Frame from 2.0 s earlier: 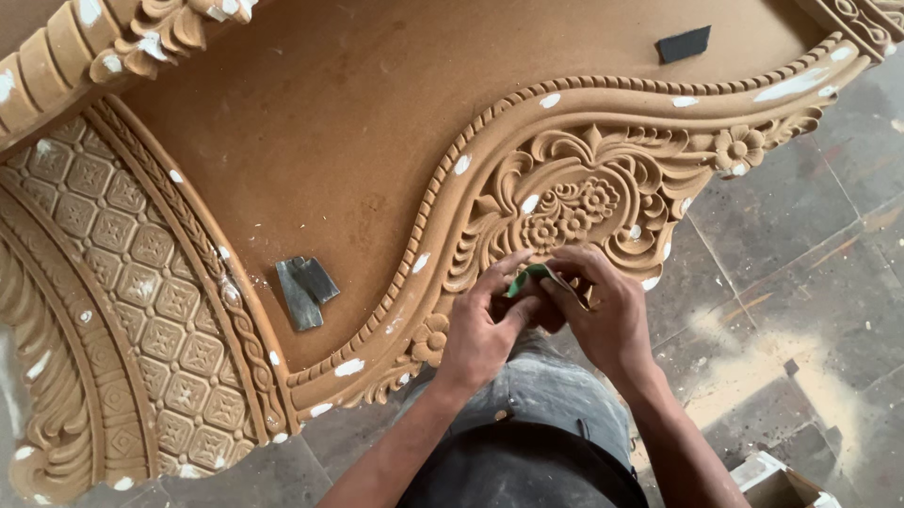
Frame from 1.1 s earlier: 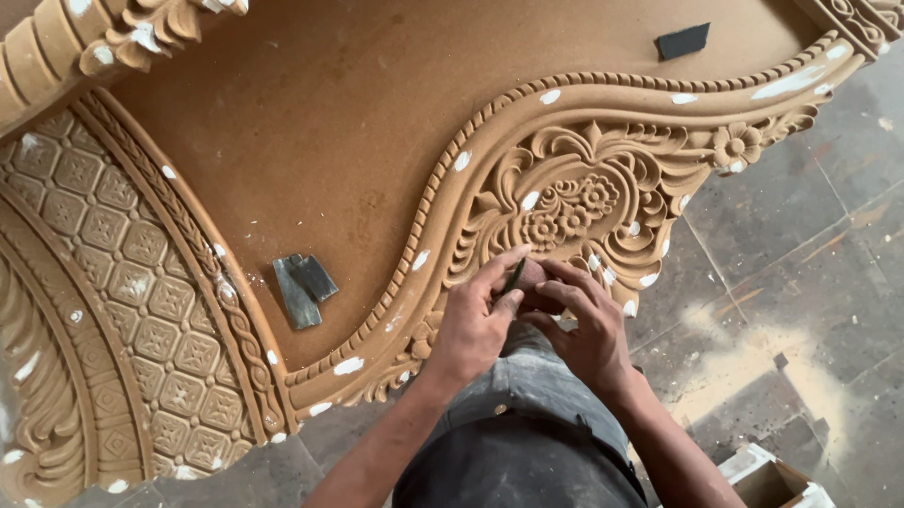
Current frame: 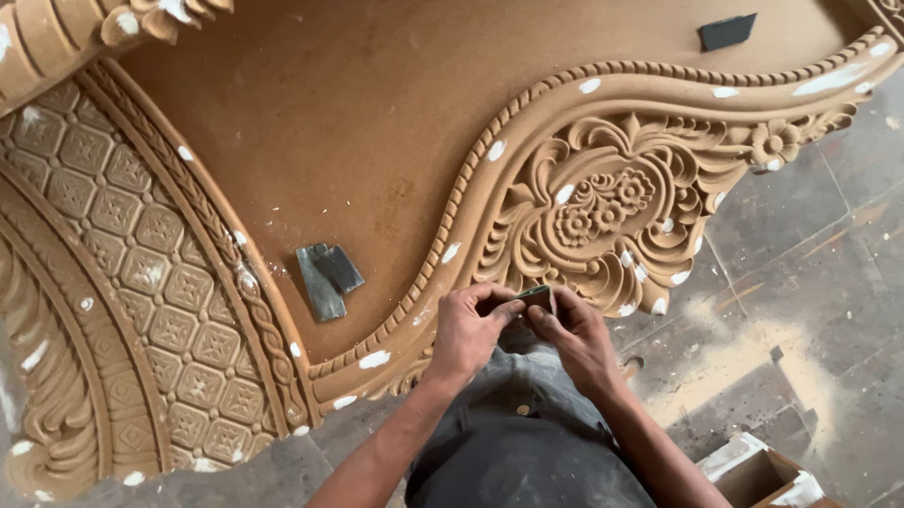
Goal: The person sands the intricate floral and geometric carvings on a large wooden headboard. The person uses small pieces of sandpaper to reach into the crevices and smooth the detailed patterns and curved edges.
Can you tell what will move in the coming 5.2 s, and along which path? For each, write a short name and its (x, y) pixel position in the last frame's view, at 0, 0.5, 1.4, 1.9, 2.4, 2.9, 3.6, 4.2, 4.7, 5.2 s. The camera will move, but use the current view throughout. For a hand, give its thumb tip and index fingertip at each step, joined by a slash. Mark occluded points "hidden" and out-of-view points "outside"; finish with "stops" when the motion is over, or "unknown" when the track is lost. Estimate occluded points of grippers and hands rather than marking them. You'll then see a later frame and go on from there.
folded green-backed brown sandpaper: (538, 298) (491, 285) (586, 178) (561, 210) (526, 226) (491, 197) (511, 196) (555, 191) (590, 212) (587, 218)
left hand: (522, 305)/(519, 298) (475, 298)/(475, 296) (494, 271)/(470, 258) (488, 296)/(474, 265) (486, 274)/(471, 263) (503, 272)/(484, 261) (472, 280)/(470, 279) (509, 279)/(494, 247) (503, 299)/(472, 269) (507, 309)/(487, 292)
right hand: (537, 311)/(530, 304) (488, 292)/(482, 294) (574, 190)/(571, 181) (556, 223)/(549, 207) (520, 242)/(519, 224) (490, 201)/(491, 203) (513, 203)/(512, 202) (551, 197)/(544, 194) (590, 224)/(581, 217) (590, 225)/(577, 219)

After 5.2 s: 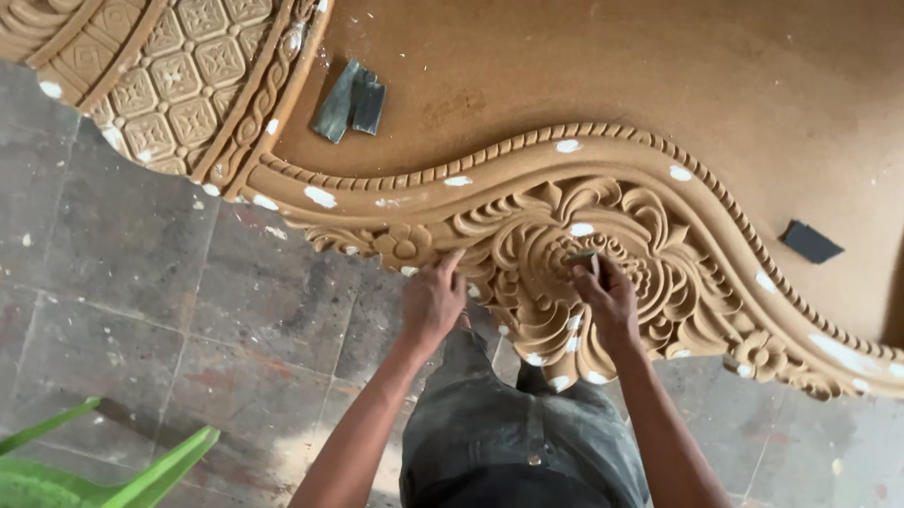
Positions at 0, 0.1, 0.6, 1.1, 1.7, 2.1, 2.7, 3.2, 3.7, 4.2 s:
folded green-backed brown sandpaper: (585, 264) (580, 263) (592, 243) (631, 240) (587, 189) (575, 196) (597, 197) (585, 186) stops
left hand: (459, 270)/(459, 244) (456, 277)/(458, 245) (478, 226)/(497, 208) (580, 226)/(569, 222) (605, 199)/(587, 187) (585, 199)/(582, 188) (596, 202)/(610, 178) (588, 190)/(598, 178) (590, 197)/(607, 181) (590, 198)/(604, 176)
right hand: (581, 270)/(576, 259) (577, 268)/(571, 259) (580, 251)/(586, 240) (618, 249)/(633, 233) (671, 245)/(710, 216) (655, 243)/(693, 228) (670, 238)/(695, 225) (670, 238)/(691, 227) stops

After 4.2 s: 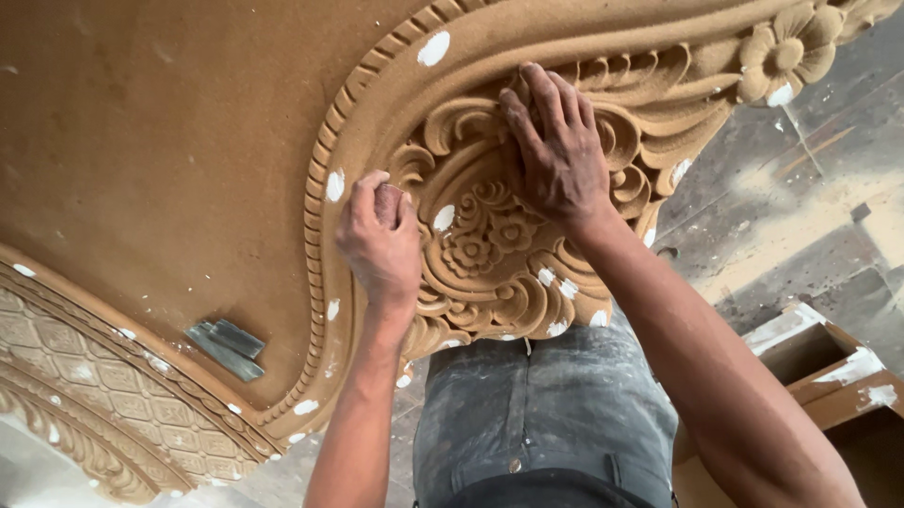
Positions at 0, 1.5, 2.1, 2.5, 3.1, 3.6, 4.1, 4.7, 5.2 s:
folded green-backed brown sandpaper: (388, 202) (405, 185) (370, 196) (387, 170) (415, 160) (408, 162) hidden hidden (388, 167)
left hand: (407, 197)/(383, 178) (407, 188)/(385, 161) (389, 191)/(361, 163) (398, 169)/(387, 139) (407, 155)/(409, 132) (405, 155)/(408, 154) (434, 152)/(444, 158) (419, 152)/(432, 159) (393, 161)/(384, 151)

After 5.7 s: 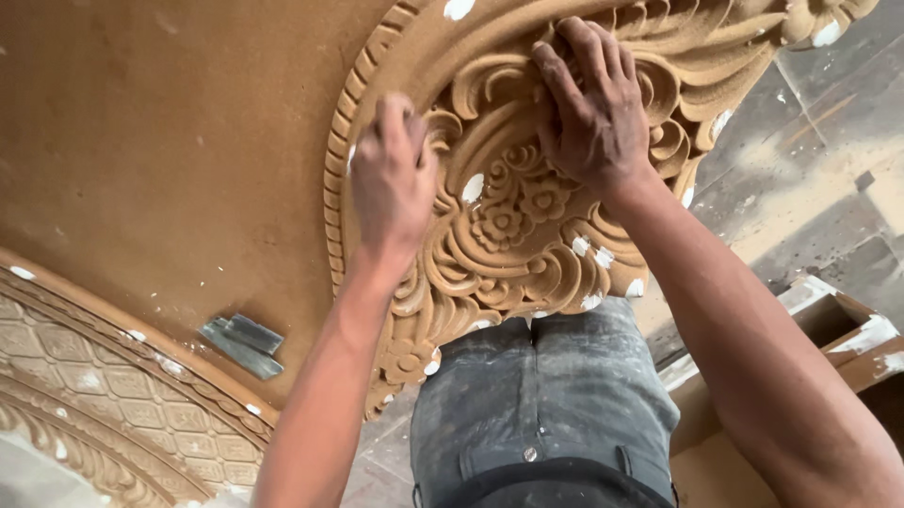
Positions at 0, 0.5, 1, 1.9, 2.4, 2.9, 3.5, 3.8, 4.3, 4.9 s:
folded green-backed brown sandpaper: (415, 133) (422, 101) (449, 82) (448, 92) (443, 93) (448, 101) (473, 70) (471, 98) (467, 151) (549, 138)
left hand: (417, 127)/(410, 111) (440, 95)/(417, 73) (456, 79)/(441, 57) (452, 80)/(444, 66) (458, 98)/(432, 81) (461, 103)/(438, 90) (467, 62)/(462, 47) (497, 33)/(508, 13) (492, 143)/(493, 153) (528, 200)/(478, 161)
right hand: (545, 89)/(541, 48) (538, 84)/(538, 39) (539, 91)/(540, 37) (534, 91)/(537, 35) (530, 91)/(533, 34) (527, 97)/(532, 35) (530, 96)/(532, 40) (532, 105)/(535, 44) (525, 147)/(514, 117) (561, 179)/(548, 154)

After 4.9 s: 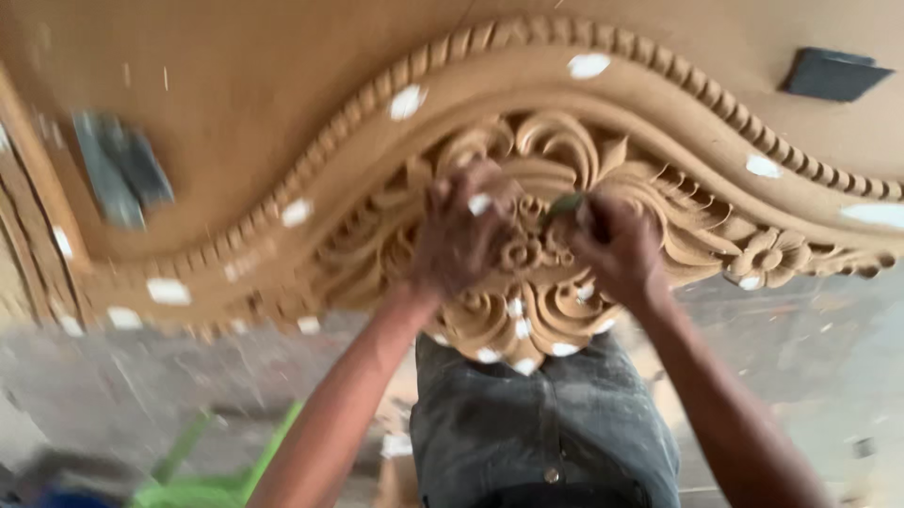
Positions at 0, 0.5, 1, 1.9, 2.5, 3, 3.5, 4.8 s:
folded green-backed brown sandpaper: (569, 212) (597, 137) (595, 132) (587, 130) (721, 115) (682, 222) (673, 278) (464, 275)
left hand: (534, 248)/(520, 188) (502, 208)/(511, 166) (494, 203)/(522, 165) (491, 193)/(518, 162) (481, 195)/(492, 165) (484, 191)/(493, 165) (495, 225)/(465, 186) (378, 294)/(388, 263)
right hand: (556, 248)/(558, 222) (584, 149)/(599, 143) (594, 143)/(605, 142) (596, 130)/(599, 135) (690, 143)/(702, 153) (652, 221)/(661, 226) (648, 278)/(656, 280) (444, 275)/(464, 276)

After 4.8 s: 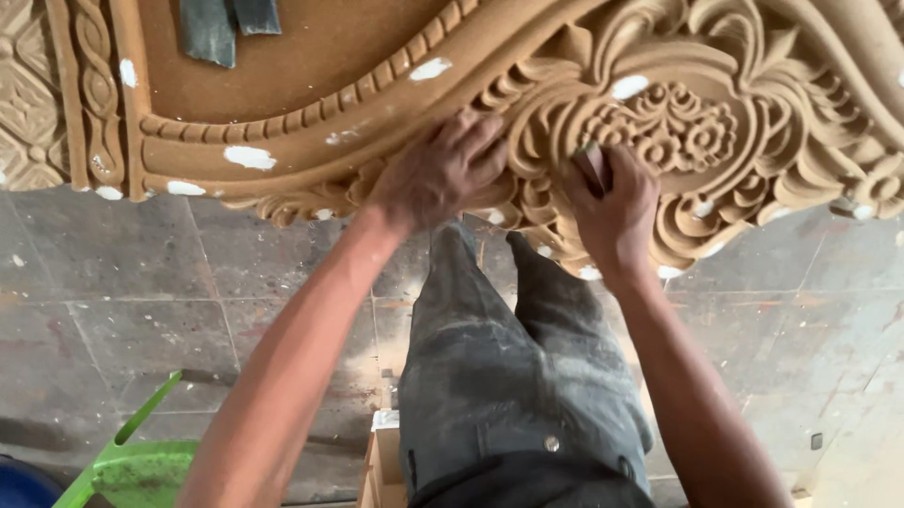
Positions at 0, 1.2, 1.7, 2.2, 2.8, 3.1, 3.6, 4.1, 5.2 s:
folded green-backed brown sandpaper: (593, 167) (560, 140) (588, 130) (558, 146) (672, 198) (604, 257) (495, 254) (506, 239) (525, 231)
left hand: (495, 180)/(504, 149) (449, 112)/(472, 105) (449, 111)/(475, 105) (466, 145)/(490, 125) (487, 173)/(510, 147) (517, 237)/(520, 215) (512, 265)/(504, 229) (493, 241)/(512, 225) (508, 232)/(534, 223)
right hand: (570, 165)/(590, 169) (539, 137)/(560, 142) (565, 140)/(587, 160) (538, 138)/(556, 147) (646, 197)/(657, 225) (590, 245)/(601, 260) (514, 293)/(546, 241) (677, 190)/(694, 163) (679, 193)/(708, 163)

